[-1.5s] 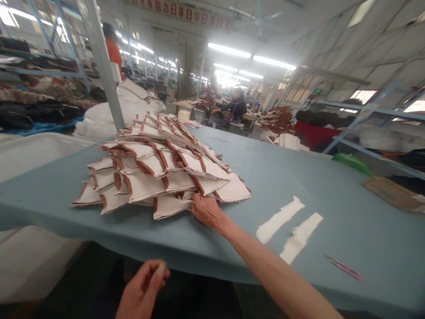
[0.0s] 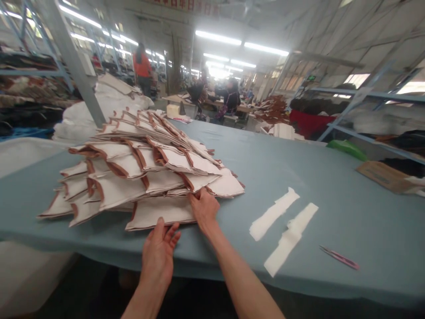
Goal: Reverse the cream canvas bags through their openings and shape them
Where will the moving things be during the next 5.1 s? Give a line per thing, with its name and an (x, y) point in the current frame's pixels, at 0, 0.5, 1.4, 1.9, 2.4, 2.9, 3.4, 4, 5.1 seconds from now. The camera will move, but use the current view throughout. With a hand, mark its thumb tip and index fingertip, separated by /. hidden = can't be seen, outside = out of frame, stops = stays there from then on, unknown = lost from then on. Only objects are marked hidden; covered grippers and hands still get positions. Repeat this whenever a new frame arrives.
cream canvas bag with brown lining: (161, 213) (163, 208) (151, 309) (175, 279) (168, 279) outside outside outside outside
right hand: (191, 193)/(194, 201) (168, 184)/(172, 185) (162, 286)/(162, 256) outside outside outside outside outside outside

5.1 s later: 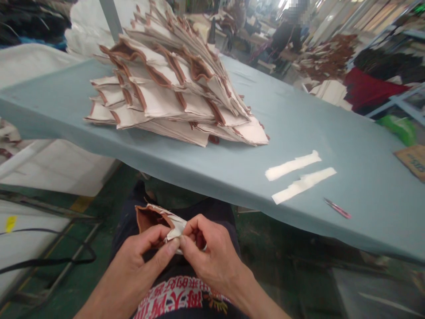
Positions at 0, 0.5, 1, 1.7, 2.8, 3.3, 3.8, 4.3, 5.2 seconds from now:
cream canvas bag with brown lining: (163, 227) (162, 235) (172, 245) (178, 237) hidden hidden (231, 203) (233, 211) (241, 207)
white fabric strip: (304, 184) (304, 184) (304, 184) (304, 184) (304, 184) (304, 184) (304, 184) (311, 179) (299, 181)
left hand: (180, 238)/(177, 253) (171, 231)/(170, 252) (173, 231)/(180, 244) (178, 229)/(190, 242) unknown
right hand: (180, 240)/(186, 246) (167, 243)/(181, 248) (191, 270)/(192, 271) (198, 235)/(204, 246) (240, 220)/(246, 215) (275, 198)/(277, 193) (290, 193)/(282, 195) (301, 189)/(291, 195) unknown

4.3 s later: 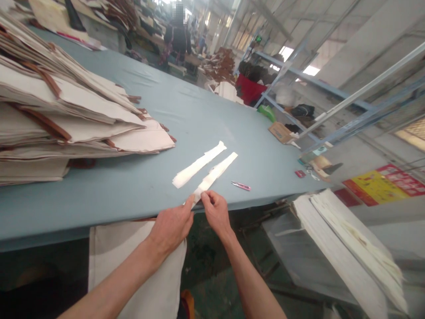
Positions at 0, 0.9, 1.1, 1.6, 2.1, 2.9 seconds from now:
cream canvas bag with brown lining: (129, 261) (143, 248) (141, 244) (137, 243) (139, 243) outside
white fabric strip: (214, 175) (218, 175) (218, 175) (232, 156) (249, 132) (41, 238)
left hand: (187, 213)/(192, 200) (187, 209)/(189, 208) (187, 210)/(189, 208) (187, 212)/(190, 207) (188, 211)/(190, 206) outside

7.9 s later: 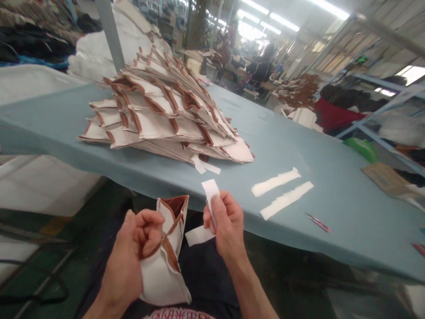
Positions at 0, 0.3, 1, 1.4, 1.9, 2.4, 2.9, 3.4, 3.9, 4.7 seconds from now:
cream canvas bag with brown lining: (167, 253) (155, 254) (173, 252) (155, 258) (160, 249) stops
white fabric strip: (210, 206) (196, 203) (176, 197) (180, 246) (179, 242) (177, 240) (176, 240) (174, 244) (176, 242) (175, 246)
left hand: (138, 208)/(158, 227) (134, 196)/(136, 228) (165, 232)/(156, 253) (170, 234)/(170, 254) (171, 228)/(170, 253) (161, 220)/(175, 241) (165, 226)/(165, 245) (163, 233)/(165, 246) (168, 246)/(168, 249) (168, 249)/(168, 252)
right hand: (215, 194)/(209, 211) (200, 199)/(190, 210) (172, 198)/(174, 208) (180, 235)/(187, 254) (178, 237)/(185, 253) (177, 233)/(184, 249) (174, 235)/(182, 249) (173, 238)/(180, 251) (174, 240)/(183, 253) (173, 243)/(181, 254)

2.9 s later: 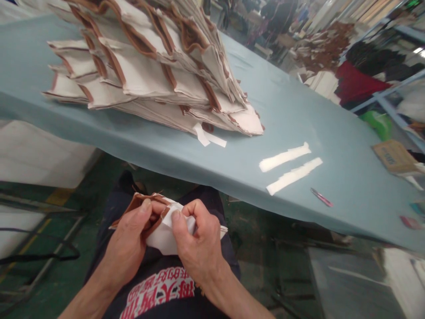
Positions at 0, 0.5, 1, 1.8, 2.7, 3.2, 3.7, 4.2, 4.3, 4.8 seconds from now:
white fabric strip: (177, 217) (175, 222) (177, 220) (177, 224) (176, 225) (177, 225) (176, 226) (182, 231) stops
left hand: (163, 203)/(166, 222) (162, 211)/(166, 223) (169, 224)/(169, 225) (169, 227)/(169, 229) (168, 228)/(166, 232) (167, 227)/(165, 233) (163, 230)/(166, 231) (171, 231)/(168, 237) (172, 233)/(169, 239) (167, 228)/(167, 239)
right hand: (175, 212)/(185, 226) (174, 215)/(183, 229) (175, 218)/(186, 231) (175, 221)/(184, 231) (173, 222)/(183, 234) (175, 222)/(183, 235) (175, 222)/(181, 235) (173, 228)/(179, 233) (173, 228)/(176, 236) (176, 225)/(179, 235)

